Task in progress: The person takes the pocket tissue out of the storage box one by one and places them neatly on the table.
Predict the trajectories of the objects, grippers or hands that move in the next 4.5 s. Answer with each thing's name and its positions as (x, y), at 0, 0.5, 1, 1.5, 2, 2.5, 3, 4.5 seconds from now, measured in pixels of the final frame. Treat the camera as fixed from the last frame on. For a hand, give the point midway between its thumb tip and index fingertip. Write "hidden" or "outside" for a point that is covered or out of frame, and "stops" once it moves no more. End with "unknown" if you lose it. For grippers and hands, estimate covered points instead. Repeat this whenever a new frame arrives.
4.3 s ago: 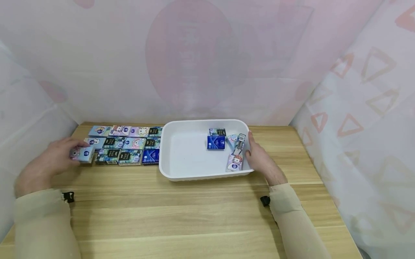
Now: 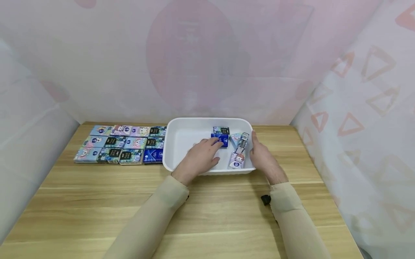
dark blue tissue pack: (220, 140) (221, 139) (219, 147) (212, 151) (202, 149) (187, 146) (171, 147) (152, 170)
left hand: (216, 150) (223, 146) (221, 148) (215, 152) (204, 149) (189, 146) (172, 148) (154, 172)

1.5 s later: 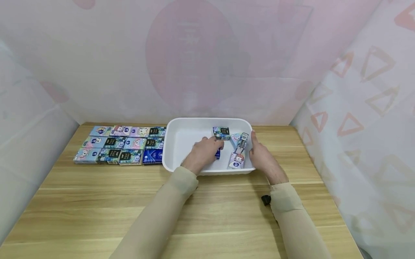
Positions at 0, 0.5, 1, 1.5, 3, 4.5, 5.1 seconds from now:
dark blue tissue pack: (212, 152) (202, 149) (187, 146) (170, 147) (152, 170) stops
left hand: (215, 152) (204, 149) (189, 146) (171, 149) (154, 172) (170, 154) (199, 150)

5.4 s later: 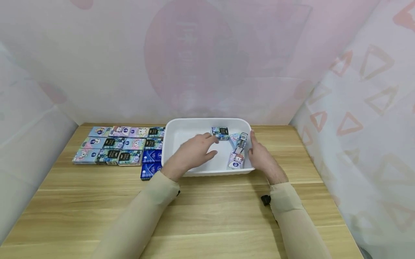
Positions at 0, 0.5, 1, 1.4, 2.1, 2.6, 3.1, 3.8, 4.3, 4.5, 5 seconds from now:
black and blue floral tissue pack: (241, 142) (241, 142) (242, 141) (239, 140) (225, 138) (205, 139) (185, 141) (152, 147) (138, 158) (132, 164) (127, 169)
left hand: (212, 148) (232, 140) (241, 138) (238, 140) (222, 136) (203, 137) (182, 139) (149, 146) (135, 157) (132, 161) (127, 169)

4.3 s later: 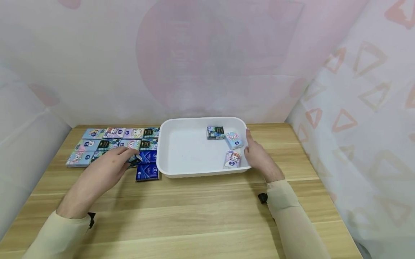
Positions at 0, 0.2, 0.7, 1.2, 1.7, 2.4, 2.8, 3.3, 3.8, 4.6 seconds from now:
black and blue floral tissue pack: (133, 160) (127, 165) (122, 171) stops
left hand: (130, 159) (126, 163) (122, 171) (122, 178) (134, 173) (169, 159) (190, 159) (211, 158) (226, 161) (228, 163)

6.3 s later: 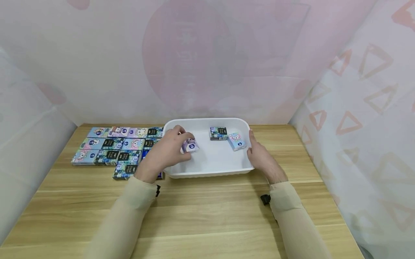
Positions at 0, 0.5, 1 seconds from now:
purple cartoon tissue pack: (188, 145) (170, 143) (153, 145)
left hand: (187, 147) (169, 143) (153, 144)

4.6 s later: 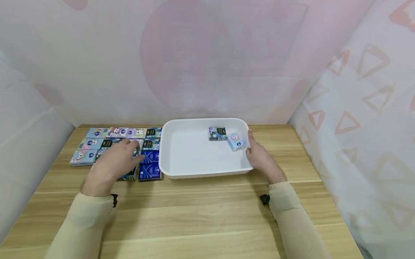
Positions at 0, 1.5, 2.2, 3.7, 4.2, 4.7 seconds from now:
light blue cartoon tissue pack: (235, 142) (235, 142) (235, 141) (234, 150) (235, 151) (233, 154)
left hand: (136, 152) (212, 142) (234, 147) (231, 154) (232, 155) (230, 157)

